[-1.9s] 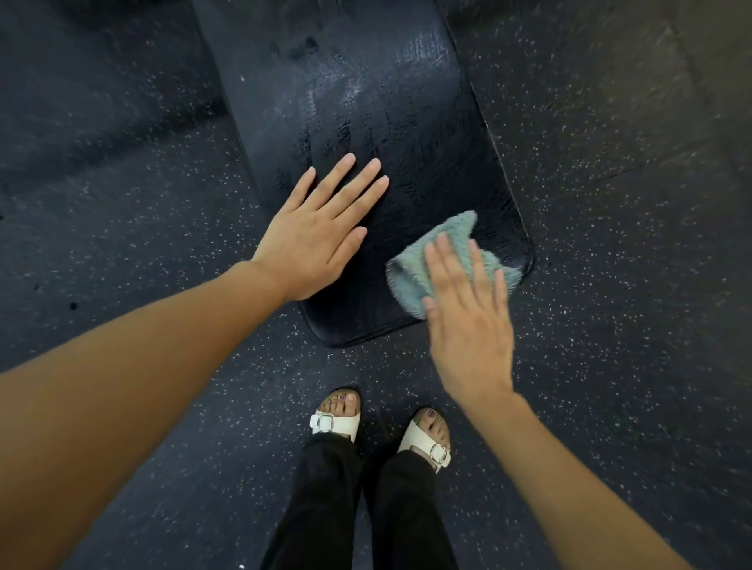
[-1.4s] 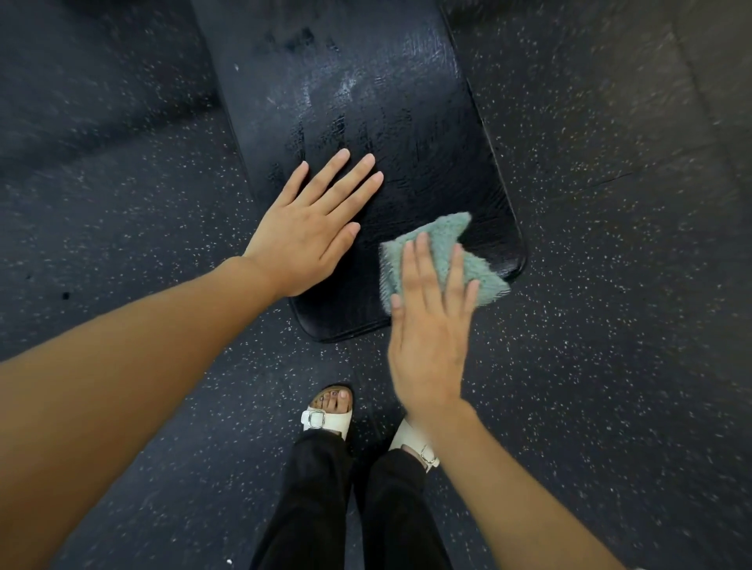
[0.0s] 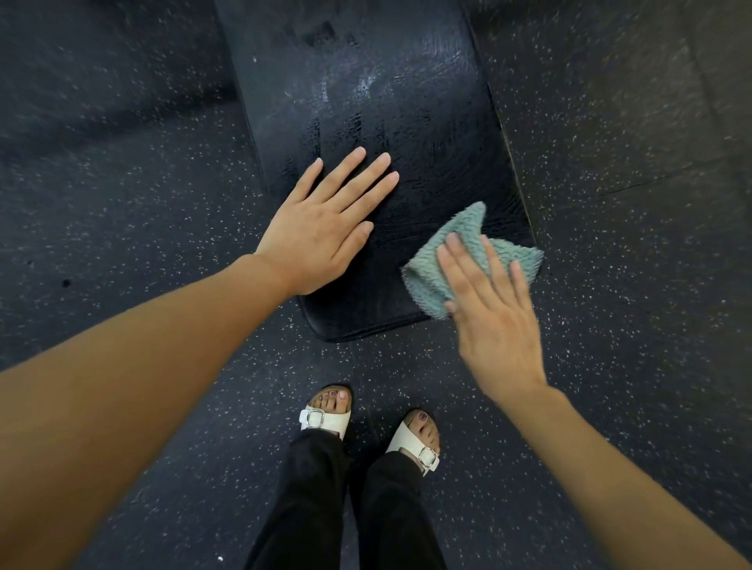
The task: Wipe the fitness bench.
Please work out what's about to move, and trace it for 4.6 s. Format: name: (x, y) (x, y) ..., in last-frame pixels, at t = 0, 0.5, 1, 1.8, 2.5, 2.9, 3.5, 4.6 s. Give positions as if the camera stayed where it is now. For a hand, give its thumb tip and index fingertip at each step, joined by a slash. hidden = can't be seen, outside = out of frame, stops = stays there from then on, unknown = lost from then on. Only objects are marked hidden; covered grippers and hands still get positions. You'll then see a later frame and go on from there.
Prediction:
teal cleaning cloth: (465, 263) (476, 261) (338, 294) (473, 250) (451, 232) (448, 220) (453, 300) (507, 270)
left hand: (367, 219)/(387, 172) (367, 220)/(388, 173) (359, 216)/(391, 177) (359, 218)/(388, 176) (358, 219)/(387, 179) (358, 230)/(390, 185) (428, 256)/(478, 237) (433, 253)/(482, 233)
right hand: (454, 297)/(445, 244) (446, 292)/(451, 242) (316, 347)/(301, 282) (452, 273)/(455, 226) (420, 246)/(427, 197) (411, 219)/(457, 190) (423, 285)/(485, 288) (501, 278)/(544, 286)

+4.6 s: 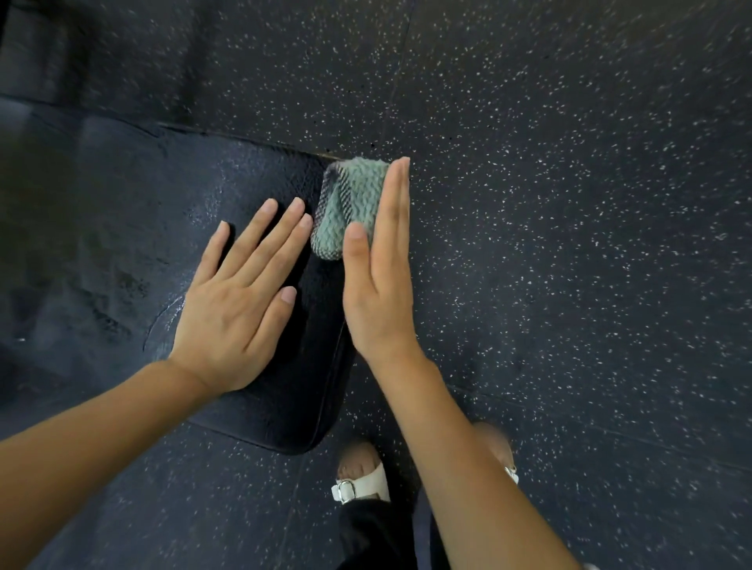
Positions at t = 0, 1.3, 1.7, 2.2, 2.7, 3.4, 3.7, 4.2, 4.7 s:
teal cleaning cloth: (356, 206) (328, 341) (332, 275) (317, 211) (273, 199) (273, 207) (270, 193) (263, 183) (259, 175)
left hand: (288, 279)/(300, 213) (282, 275)/(291, 212) (259, 265)/(250, 200) (239, 251)/(212, 196) (212, 246)/(172, 207) (198, 234)/(149, 218) (199, 222)/(149, 215) (198, 214)/(145, 207) (207, 189)/(158, 180)
right hand: (357, 220)/(400, 173) (297, 389)/(320, 323) (306, 308)/(304, 243) (302, 247)/(272, 199) (282, 229)/(225, 212) (295, 217)/(242, 221) (294, 196)/(240, 210) (283, 183)/(233, 205) (274, 177)/(213, 189)

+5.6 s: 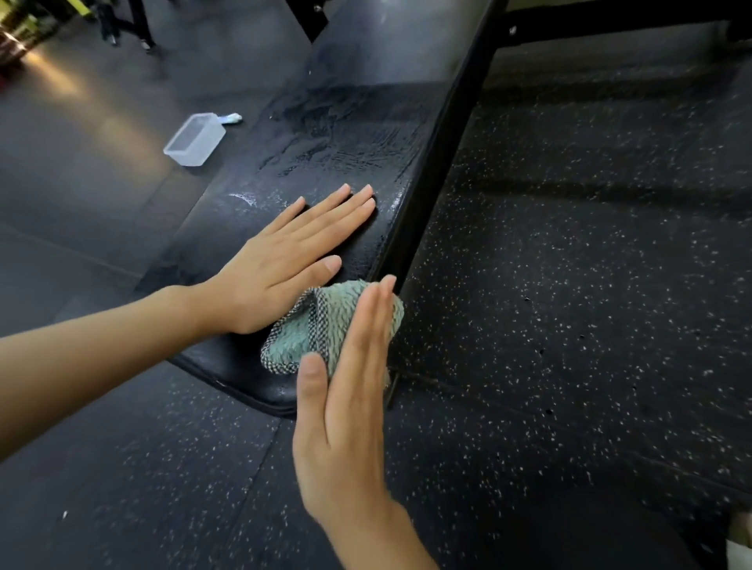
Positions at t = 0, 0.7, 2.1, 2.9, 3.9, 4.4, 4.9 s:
teal cleaning cloth: (333, 330) (357, 310) (400, 173) (398, 185) (421, 145) (428, 144) (433, 99)
left hand: (337, 253)/(367, 200) (340, 249)/(370, 200) (364, 194)/(385, 151) (372, 148)/(398, 114) (390, 118)/(412, 86) (393, 111)/(418, 77) (400, 101)/(424, 61)
right hand: (315, 348)/(373, 281) (325, 338)/(375, 271) (410, 182)/(437, 146) (403, 193)/(424, 146) (421, 134)/(441, 95) (421, 154)/(443, 115) (444, 95)/(463, 64)

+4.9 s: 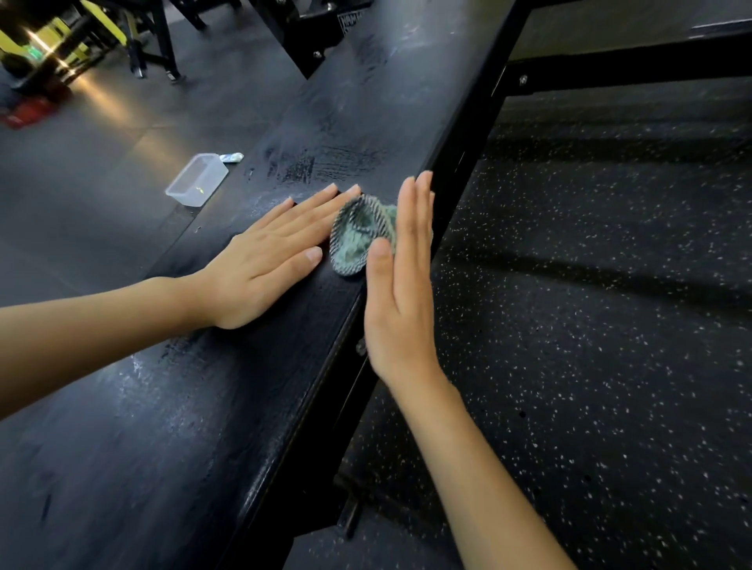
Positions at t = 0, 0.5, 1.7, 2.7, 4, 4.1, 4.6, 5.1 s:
teal cleaning cloth: (372, 235) (356, 281) (373, 224) (411, 147) (443, 118) (444, 111) (459, 75) (447, 89)
left hand: (323, 245)/(357, 194) (329, 232)/(362, 187) (365, 173)/(397, 129) (414, 100)/(443, 62) (434, 66)/(456, 36) (435, 66)/(456, 38) (434, 67)/(454, 44) (434, 61)/(453, 37)
right hand: (382, 236)/(414, 189) (355, 300)/(381, 235) (383, 223)/(401, 174) (420, 147)/(449, 112) (438, 105)/(465, 78) (442, 98)/(469, 72) (464, 58)/(489, 37) (444, 94)/(471, 59)

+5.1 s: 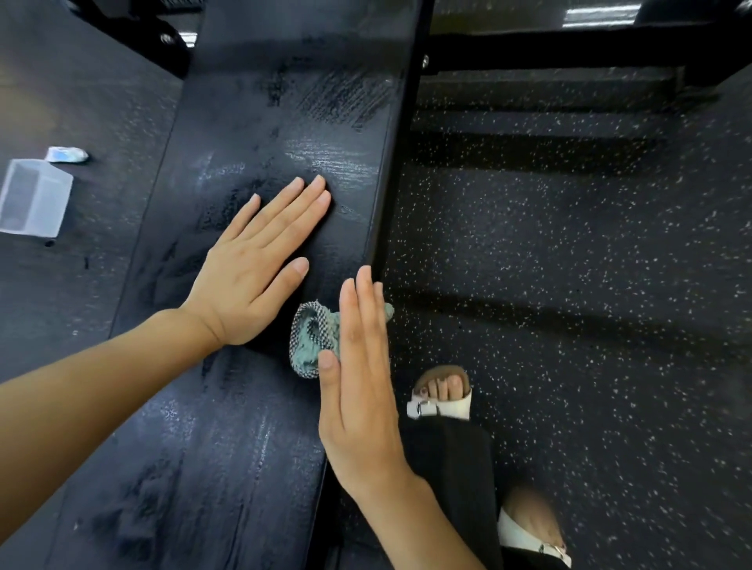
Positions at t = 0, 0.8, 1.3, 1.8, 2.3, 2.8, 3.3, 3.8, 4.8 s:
teal cleaning cloth: (331, 338) (348, 205) (343, 259) (354, 192) (365, 157) (364, 149) (378, 84) (371, 116) (381, 60)
left hand: (306, 253)/(324, 195) (311, 218)/(324, 158) (319, 177)/(331, 120) (333, 133)/(345, 78) (330, 121)/(351, 70) (340, 58)/(368, 4) (340, 55)/(366, 2) (341, 51)/outside (345, 13)/outside
right hand: (329, 341)/(353, 278) (358, 193)/(381, 142) (344, 266)/(366, 204) (360, 184)/(385, 132) (368, 159)/(391, 113) (370, 140)/(394, 97) (383, 78)/(408, 44) (376, 106)/(395, 66) (387, 57)/(406, 14)

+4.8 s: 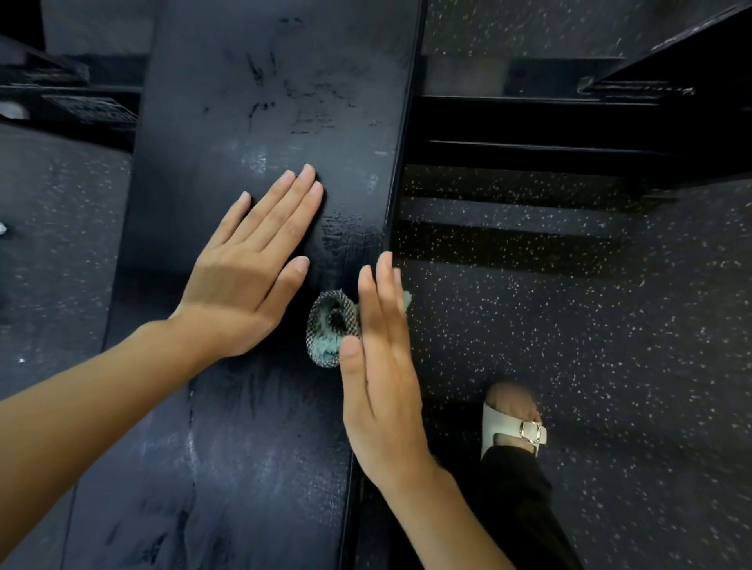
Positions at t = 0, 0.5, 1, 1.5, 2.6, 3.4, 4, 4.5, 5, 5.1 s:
teal cleaning cloth: (344, 328) (361, 223) (360, 214) (360, 205) (365, 165) (378, 73) (381, 43) outside outside outside
left hand: (298, 247)/(311, 181) (301, 237)/(312, 170) (310, 220)/(317, 146) (316, 172)/(323, 102) (337, 108)/(349, 37) (339, 89)/(357, 18) (334, 80)/(356, 10) (334, 76)/(356, 5) stops
right hand: (350, 326)/(369, 264) (373, 213)/(388, 157) (370, 209)/(383, 151) (375, 194)/(386, 139) (376, 151)/(387, 83) (391, 70)/(399, 8) (394, 30)/outside outside outside outside

